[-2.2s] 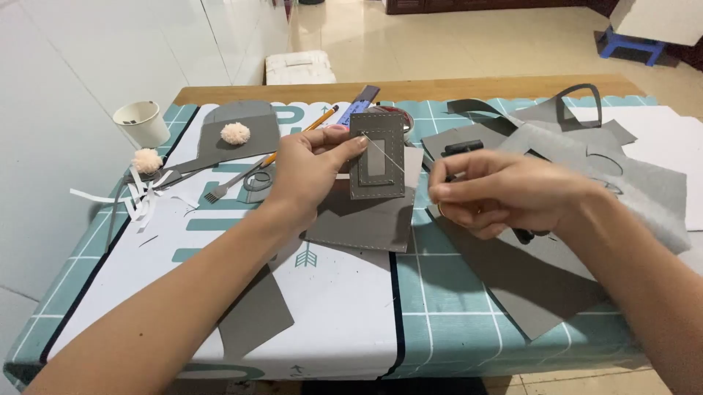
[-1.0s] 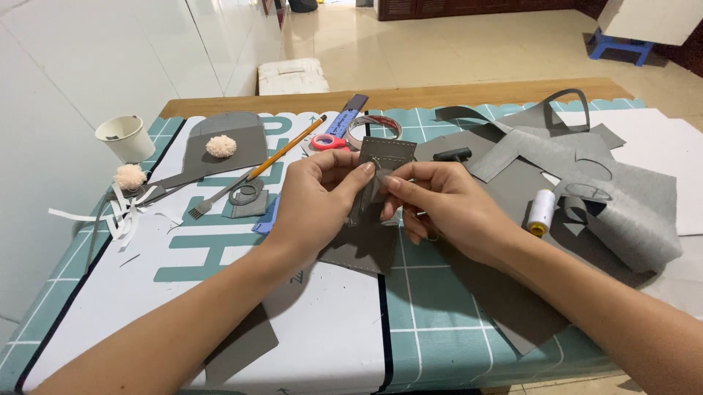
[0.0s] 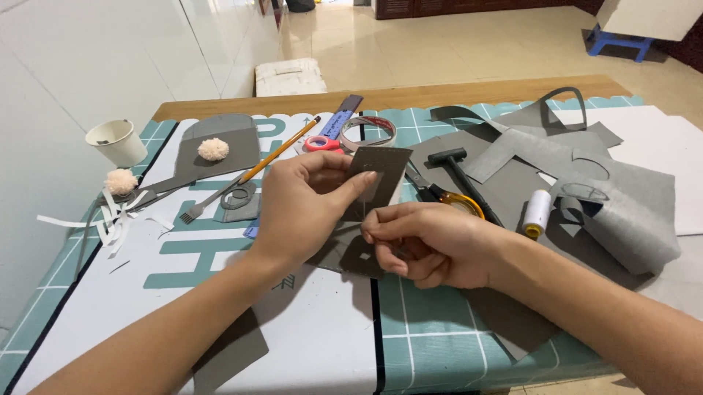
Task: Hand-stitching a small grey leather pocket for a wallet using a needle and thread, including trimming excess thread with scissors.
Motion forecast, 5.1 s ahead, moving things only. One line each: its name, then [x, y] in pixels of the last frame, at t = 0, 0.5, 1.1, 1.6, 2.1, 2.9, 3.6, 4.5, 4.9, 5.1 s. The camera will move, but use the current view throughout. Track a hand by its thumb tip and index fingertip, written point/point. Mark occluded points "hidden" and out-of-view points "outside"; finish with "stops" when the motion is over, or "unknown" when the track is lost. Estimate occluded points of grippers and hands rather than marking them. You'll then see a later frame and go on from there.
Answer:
small grey leather pocket with window: [372, 184] [376, 185] [377, 182] [382, 186] [386, 185] [386, 195] [383, 194] [369, 175] [377, 177] [383, 185]
needle with white thread: [365, 216] [374, 188] [372, 187] [377, 179] [385, 173] [384, 179] [417, 156] [383, 182] [382, 193] [378, 197]
left hand: [371, 175]/[363, 164] [367, 173]/[362, 162] [367, 175]/[363, 163] [374, 178]/[370, 166] [380, 186]/[383, 174] [379, 193]/[392, 180] [373, 188]/[379, 181] [359, 164]/[358, 156] [363, 167]/[362, 160] [371, 175]/[373, 166]
right hand: [369, 226]/[365, 242] [380, 190]/[367, 198] [382, 187]/[371, 200] [384, 183]/[375, 200] [393, 176]/[404, 168] [395, 175]/[395, 166] [469, 106]/[470, 116] [400, 183]/[398, 186] [394, 194]/[396, 192] [397, 213]/[372, 168]

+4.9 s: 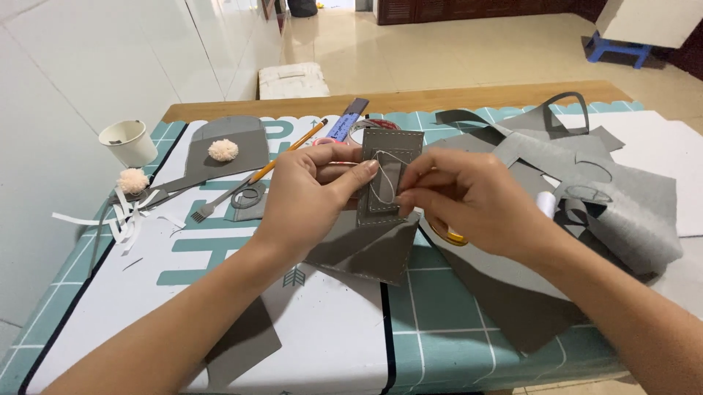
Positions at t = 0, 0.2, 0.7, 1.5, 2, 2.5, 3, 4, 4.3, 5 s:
small grey leather pocket with window: [388, 177] [394, 185] [388, 177] [378, 168] [373, 167] [384, 223] [378, 238] [391, 244] [392, 246] [390, 241]
needle with white thread: [393, 192] [391, 196] [416, 151] [485, 155] [485, 156] [497, 162] [489, 167] [396, 158] [397, 154] [401, 176]
large stitched grey leather panel: [368, 235] [368, 235] [368, 235] [368, 235] [368, 235] [344, 266] [337, 269] [337, 276] [332, 280] [340, 274]
left hand: [375, 167]/[373, 161] [382, 175]/[383, 166] [372, 165]/[369, 156] [353, 148]/[359, 155] [350, 146]/[358, 150] [381, 198]/[380, 206] [380, 208]/[384, 207] [389, 220]/[400, 218] [394, 222]/[403, 219] [408, 233]/[407, 187]
right hand: [406, 193]/[407, 192] [410, 211]/[384, 168] [456, 140]/[449, 139] [540, 64]/[547, 80] [541, 69]/[551, 88] [599, 40]/[607, 61] [602, 38]/[615, 53] [401, 141]/[402, 154] [405, 140]/[396, 148] [416, 163]/[396, 162]

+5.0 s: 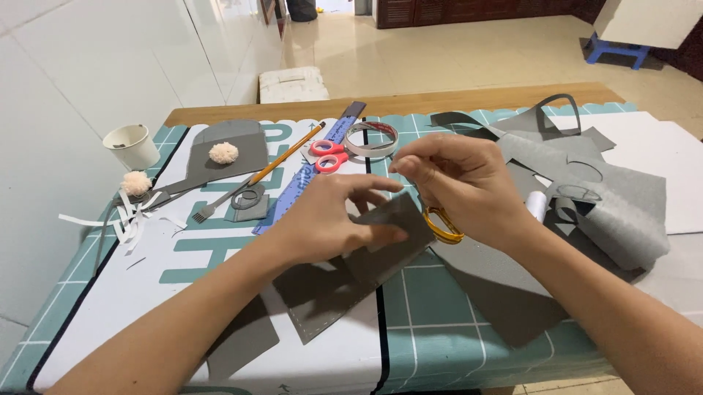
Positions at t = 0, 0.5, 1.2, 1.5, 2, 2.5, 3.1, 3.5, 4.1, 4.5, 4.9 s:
small grey leather pocket with window: [384, 238] [379, 237] [367, 235] [360, 236] [342, 241] stops
needle with white thread: [393, 176] [391, 168] [392, 167] [373, 184] [359, 184] [349, 170] [345, 178] [346, 179] [346, 179] [345, 177] [362, 165]
orange-handled scissors: [436, 214] [436, 214] [436, 214] [436, 214] [432, 202] [440, 190] [431, 202] [424, 204] [421, 207] [421, 207] [431, 206]
left hand: [400, 230]/[400, 186] [390, 200]/[397, 191] [378, 186]/[384, 189] [363, 182]/[368, 182] [357, 165]/[357, 185] [344, 158]/[344, 170] [343, 164]/[343, 176] [344, 164]/[344, 177] [343, 164]/[343, 177] [342, 163]/[343, 174] [359, 154]/[361, 164]
right hand: [408, 163]/[389, 162] [406, 157]/[391, 156] [413, 155]/[405, 144] [385, 180]/[382, 137] [459, 215]/[433, 193] [464, 204]/[449, 184] [463, 211]/[427, 190] [456, 211]/[421, 192] [453, 206]/[416, 196] [454, 202]/[416, 196] [458, 208]/[424, 191]

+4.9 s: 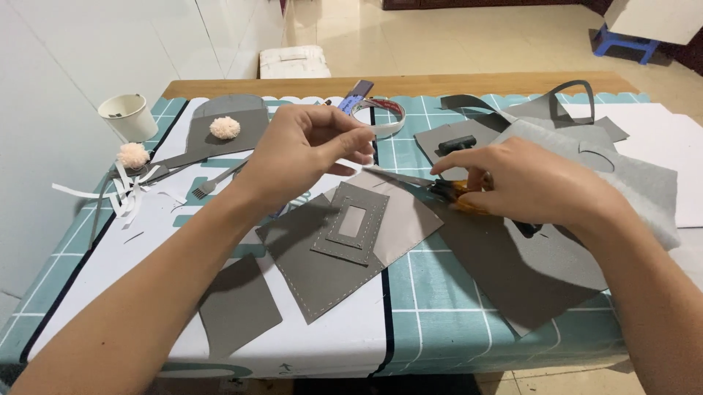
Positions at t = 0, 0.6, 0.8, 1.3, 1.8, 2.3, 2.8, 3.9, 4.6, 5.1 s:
needle with white thread: [375, 145] [407, 170] [402, 170] [413, 139] [409, 161] [411, 171] [406, 162] [397, 153] [400, 180] [402, 167]
left hand: [372, 132]/[373, 144] [407, 173]/[408, 179] [400, 176]/[394, 185] [371, 152]/[371, 162] [373, 155]/[376, 165] [409, 179]/[407, 183] [378, 152]/[376, 164] [382, 140]/[375, 142] [408, 171]/[387, 180] [397, 171]/[406, 167]
right hand: [469, 193]/[434, 176] [400, 187]/[374, 173] [411, 166]/[401, 171] [460, 122]/[459, 117] [446, 159]/[446, 171] [423, 163]/[418, 169] [442, 167]/[436, 177] [421, 164]/[406, 175] [398, 185]/[381, 190] [409, 165]/[403, 189]

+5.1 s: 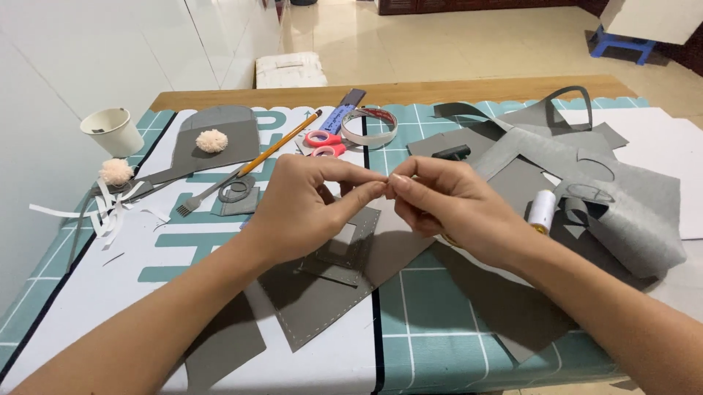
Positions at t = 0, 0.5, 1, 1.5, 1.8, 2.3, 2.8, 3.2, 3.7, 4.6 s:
left hand: [383, 186]/[392, 181] [377, 194]/[379, 198] [393, 188]/[381, 166] [388, 186]/[384, 190] [389, 182]/[387, 197] [379, 184]/[396, 179] [395, 187]/[393, 171] [392, 186]/[386, 156] [380, 167]/[383, 167] [376, 173]/[383, 172]
right hand: [396, 179]/[390, 204] [388, 184]/[391, 209] [402, 169]/[392, 189] [397, 177]/[397, 194] [403, 165]/[398, 184] [399, 170]/[401, 189] [399, 168]/[387, 187] [405, 163]/[394, 183] [405, 162]/[388, 183] [387, 195]/[377, 197]

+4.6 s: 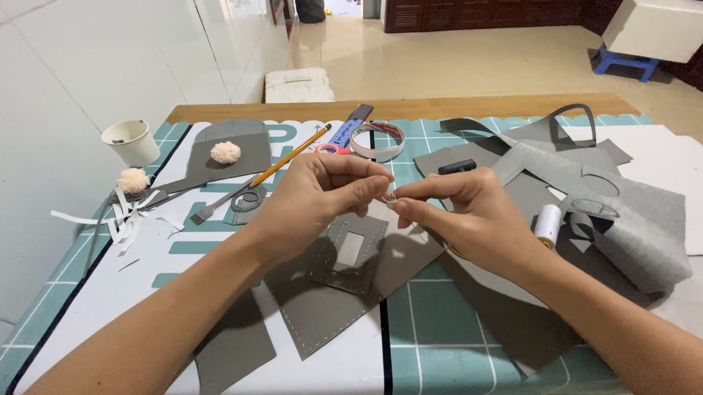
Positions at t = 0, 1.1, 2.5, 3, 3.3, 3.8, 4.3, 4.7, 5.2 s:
needle with white thread: [390, 197] [397, 196] [402, 198] [398, 192] [395, 209] [411, 219] [417, 227] [417, 235] [420, 242]
left hand: [386, 184]/[392, 183] [407, 208]/[409, 218] [406, 208]/[395, 180] [394, 187]/[392, 188] [388, 176]/[388, 140] [403, 203]/[405, 205] [407, 211]/[413, 211] [410, 221]/[414, 222] [409, 229]/[412, 237]
right hand: [396, 205]/[386, 207] [404, 196]/[394, 188] [404, 194]/[400, 187] [400, 198]/[395, 188] [401, 190]/[397, 182] [407, 182]/[400, 180] [413, 176]/[405, 173] [417, 169]/[410, 169] [421, 168]/[415, 168]

